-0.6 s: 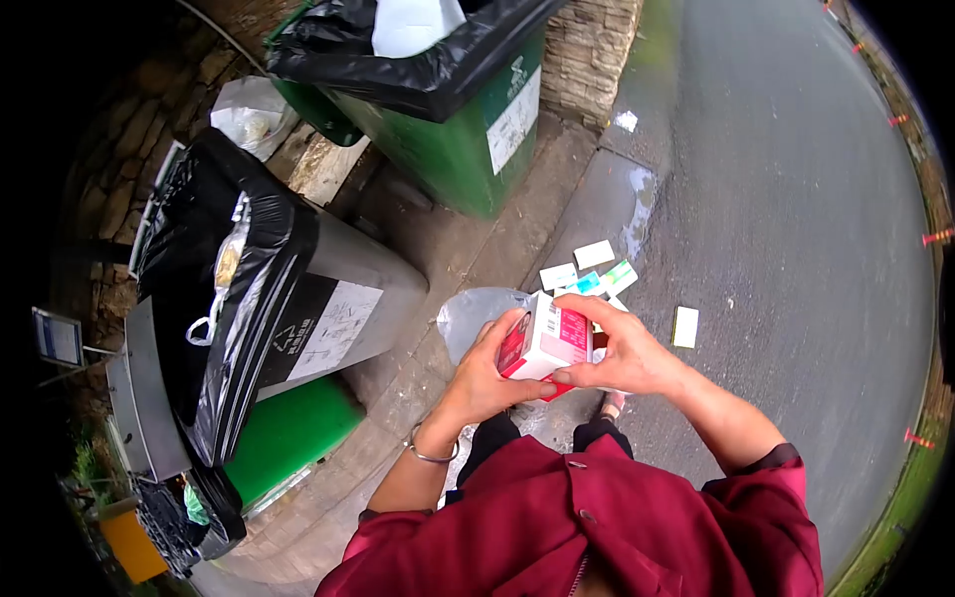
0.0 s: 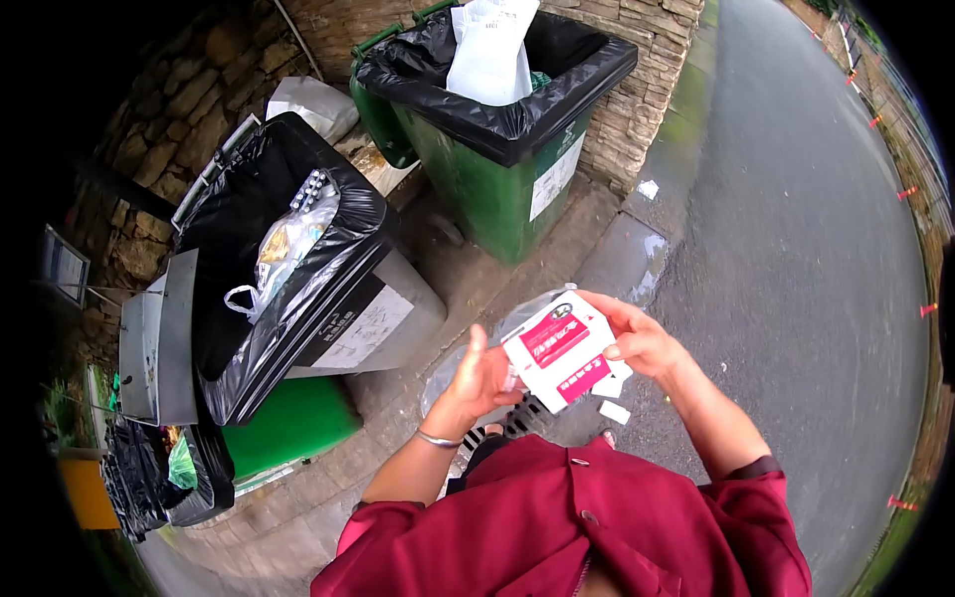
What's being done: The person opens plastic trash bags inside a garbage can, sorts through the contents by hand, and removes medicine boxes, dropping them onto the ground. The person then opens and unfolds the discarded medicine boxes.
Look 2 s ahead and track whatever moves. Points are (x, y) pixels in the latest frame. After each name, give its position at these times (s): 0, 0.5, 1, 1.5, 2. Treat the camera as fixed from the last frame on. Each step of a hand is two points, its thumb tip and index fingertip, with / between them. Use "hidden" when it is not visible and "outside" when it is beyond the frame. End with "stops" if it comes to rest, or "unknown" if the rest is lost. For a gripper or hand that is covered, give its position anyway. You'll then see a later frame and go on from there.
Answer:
pink and white medicine box: (563, 351) (545, 368) (473, 364) (345, 364) (233, 344)
translucent empty plastic bag: (500, 331) (492, 425) (512, 419) (374, 423) (282, 408)
left hand: (466, 319)/(540, 339) (522, 341)/(541, 331) (447, 353)/(443, 315) (280, 363)/(307, 335) (199, 357)/(219, 333)
right hand: (610, 356)/(569, 297) (578, 367)/(567, 312) (513, 347)/(490, 299) (371, 317)/(347, 306) (235, 331)/(252, 319)

